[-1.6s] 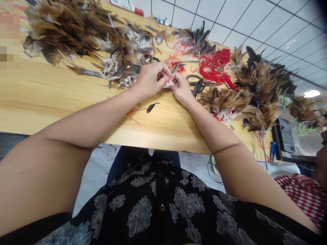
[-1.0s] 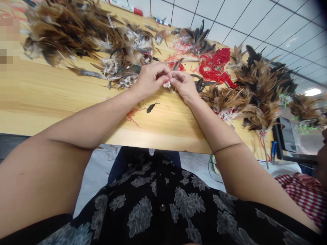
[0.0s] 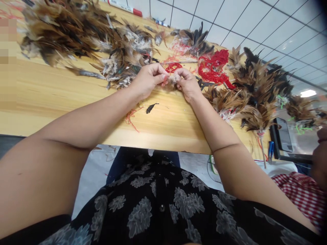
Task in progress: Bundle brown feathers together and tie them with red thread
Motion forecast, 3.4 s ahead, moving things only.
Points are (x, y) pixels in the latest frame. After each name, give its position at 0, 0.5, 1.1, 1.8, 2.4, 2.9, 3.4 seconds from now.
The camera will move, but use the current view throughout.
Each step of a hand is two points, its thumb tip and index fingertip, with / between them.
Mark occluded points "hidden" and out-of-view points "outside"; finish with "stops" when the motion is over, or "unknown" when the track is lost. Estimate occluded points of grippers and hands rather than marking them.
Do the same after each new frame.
brown feather bundle with white quills: (174, 80) (174, 87) (180, 94) (179, 95) (180, 92) (179, 89) (184, 88)
left hand: (175, 74)/(162, 77) (178, 80)/(164, 81) (167, 88)/(166, 87) (174, 82)/(166, 81) (181, 76)/(168, 82) (181, 76)/(168, 79) unknown
right hand: (166, 70)/(174, 77) (163, 83)/(175, 82) (169, 90)/(173, 89) (168, 91)/(178, 88) (169, 81)/(179, 85) (165, 89)/(174, 87) (171, 83)/(177, 87)

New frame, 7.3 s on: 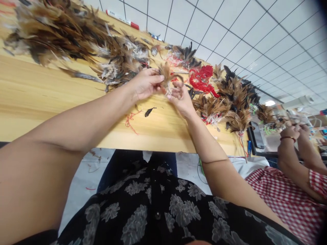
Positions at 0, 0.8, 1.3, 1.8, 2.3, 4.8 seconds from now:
brown feather bundle with white quills: (167, 77) (176, 80) (165, 78) (168, 80) (164, 77) (173, 80)
left hand: (169, 79)/(163, 78) (162, 83)/(160, 82) (173, 83)/(165, 84) (174, 90)/(168, 86) (175, 81)/(164, 85) (173, 84)/(162, 88)

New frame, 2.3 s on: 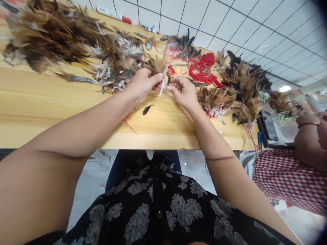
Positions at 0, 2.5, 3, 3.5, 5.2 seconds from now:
brown feather bundle with white quills: (160, 71) (170, 74) (170, 75) (180, 79) (164, 74)
left hand: (171, 73)/(160, 80) (171, 78)/(159, 84) (170, 80)/(160, 84) (179, 84)/(164, 95) unknown
right hand: (159, 87)/(166, 86) (159, 81)/(161, 85) (160, 77)/(163, 84) (168, 69)/(168, 83) (159, 72)/(161, 76)

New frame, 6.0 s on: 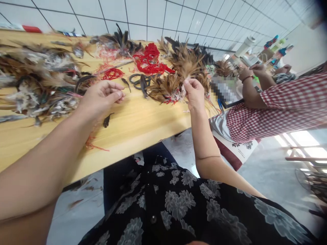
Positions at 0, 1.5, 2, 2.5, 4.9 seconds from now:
right hand: (178, 76)/(183, 83) (112, 107)/(101, 111) (110, 108)/(95, 116) (114, 108)/(116, 113) (121, 104)/(124, 111)

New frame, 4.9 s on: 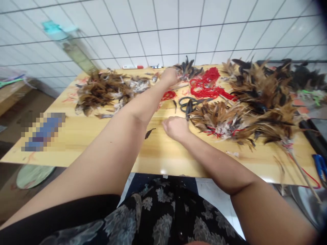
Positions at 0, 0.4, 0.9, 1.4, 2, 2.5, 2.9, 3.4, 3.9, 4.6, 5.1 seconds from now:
small brown feather tuft: hidden hidden hidden (138, 96) (151, 107) (157, 109) (156, 106) (170, 91) (171, 89) (165, 87) (160, 91)
long dark feather: hidden hidden hidden hidden hidden hidden hidden hidden (132, 82) (127, 92) (127, 92)
left hand: (173, 80)/(176, 80) (138, 80)/(133, 84) (143, 101)/(144, 99) (138, 92)/(139, 92) (150, 98)/(145, 102) (158, 107)/(155, 107) (157, 99)/(150, 103) (148, 101)/(140, 102) (137, 95)/(130, 97) (150, 106)/(146, 106) (153, 98)/(144, 99)
right hand: (164, 122)/(166, 126) (166, 121)/(169, 124) (170, 117)/(170, 116) (174, 113)/(174, 104) (152, 110)/(157, 115) (144, 109)/(158, 114) (150, 113)/(156, 117) (161, 99)/(166, 106) (159, 90)/(168, 101) (157, 95)/(161, 104) (153, 99)/(159, 106)

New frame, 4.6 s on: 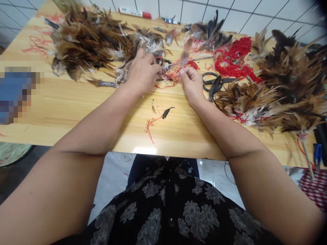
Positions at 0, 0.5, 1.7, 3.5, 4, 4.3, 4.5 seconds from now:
small brown feather tuft: (185, 55) (181, 59) (171, 72) (164, 67) (165, 68) (167, 70) (178, 66)
left hand: (161, 80)/(157, 79) (173, 67)/(160, 67) (169, 77)/(169, 81) (177, 76)/(169, 74) (177, 73)/(168, 73) (180, 78)/(170, 75) (170, 79)/(166, 79)
right hand: (174, 66)/(175, 78) (170, 69)/(175, 80) (159, 80)/(169, 88) (156, 76)/(169, 87) (159, 75)/(171, 81) (158, 77)/(169, 84) (166, 70)/(175, 83)

